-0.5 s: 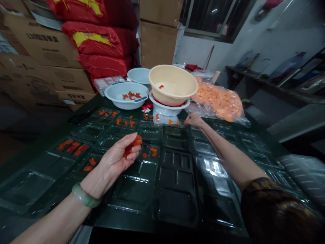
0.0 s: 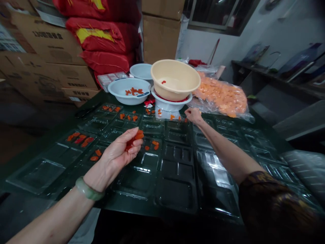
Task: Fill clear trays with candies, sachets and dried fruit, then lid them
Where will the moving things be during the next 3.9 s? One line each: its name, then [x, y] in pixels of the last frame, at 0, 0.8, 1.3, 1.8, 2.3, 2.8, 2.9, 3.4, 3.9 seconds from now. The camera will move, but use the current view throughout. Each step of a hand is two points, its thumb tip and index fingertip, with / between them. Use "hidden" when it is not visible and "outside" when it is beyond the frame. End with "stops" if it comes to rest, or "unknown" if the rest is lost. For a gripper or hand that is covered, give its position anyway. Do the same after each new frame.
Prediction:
handful of orange-red dried fruit: [135, 138] [122, 148] [110, 171] [133, 171] [167, 154] [159, 148] [163, 152] [170, 150] [177, 149]
left hand: [137, 131]/[133, 133] [126, 138]/[121, 142] [114, 159]/[108, 163] [139, 160]/[132, 163] [173, 146]/[167, 150] [164, 143]/[164, 140] [168, 147]/[168, 141] [183, 147]/[177, 152] [176, 138]/[181, 142]
right hand: [186, 114]/[185, 114] [179, 128]/[181, 127] [174, 148]/[171, 148] [178, 147]/[176, 144] [176, 155]/[176, 158] [184, 149]/[184, 154] [182, 151]/[181, 155] [190, 151]/[186, 149] [191, 153]/[189, 148]

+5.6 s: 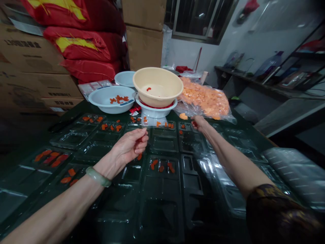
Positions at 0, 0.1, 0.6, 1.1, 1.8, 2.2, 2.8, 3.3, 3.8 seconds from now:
handful of orange-red dried fruit: hidden hidden hidden [144, 137] [138, 145] [144, 145] hidden hidden hidden
left hand: [147, 131]/[146, 134] [148, 133]/[149, 134] [151, 134]/[154, 134] [147, 134]/[152, 133] [146, 137]/[149, 138] [151, 137]/[153, 138] [190, 132]/[193, 136] [191, 124]/[190, 127] [193, 128]/[194, 125]

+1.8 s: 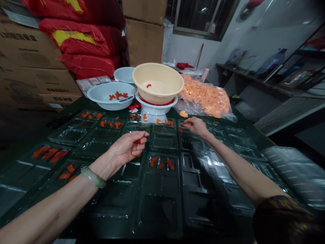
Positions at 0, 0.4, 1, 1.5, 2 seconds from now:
left hand: [145, 134]/[148, 135] [150, 135]/[153, 135] [191, 130]/[194, 134] [191, 122]/[190, 125] [193, 125]/[194, 123]
right hand: [186, 125]/[186, 124] [183, 127]/[181, 128] [182, 126]/[179, 128] [207, 114]/[208, 115] [205, 113]/[205, 114]

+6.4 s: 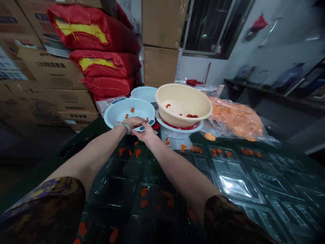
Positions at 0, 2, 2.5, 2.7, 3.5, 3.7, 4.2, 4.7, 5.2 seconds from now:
handful of orange-red dried fruit: hidden [254, 150] [235, 152] [231, 151] [239, 158] [239, 160] [232, 157] [227, 155] [222, 151]

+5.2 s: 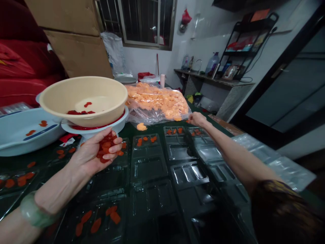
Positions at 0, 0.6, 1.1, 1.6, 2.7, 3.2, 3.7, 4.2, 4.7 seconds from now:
handful of orange-red dried fruit: [106, 146] [114, 150] [115, 152] [126, 153] hidden hidden hidden hidden outside
left hand: [114, 133]/[114, 136] [121, 137]/[121, 139] [124, 139]/[123, 141] [146, 142]/[148, 153] unknown

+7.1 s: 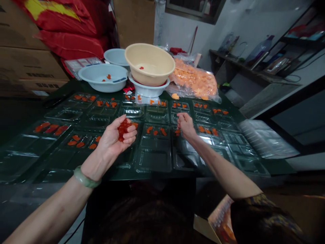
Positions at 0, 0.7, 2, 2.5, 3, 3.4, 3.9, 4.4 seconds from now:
handful of orange-red dried fruit: [123, 129] [123, 127] [161, 129] [190, 127] [176, 124] [171, 123] [191, 126] [210, 130]
left hand: [127, 116]/[127, 123] [126, 116]/[127, 122] [169, 119]/[168, 126] [197, 115]/[195, 125] [181, 115]/[181, 121] [179, 115]/[178, 119] [198, 114]/[196, 122] [216, 123]/[217, 128]
right hand: [180, 114]/[177, 116] [186, 120]/[185, 122] [181, 127]/[182, 128] [196, 122]/[197, 124] [184, 135]/[185, 134] [212, 119]/[213, 122] [242, 128]/[242, 130] [238, 124]/[235, 129]

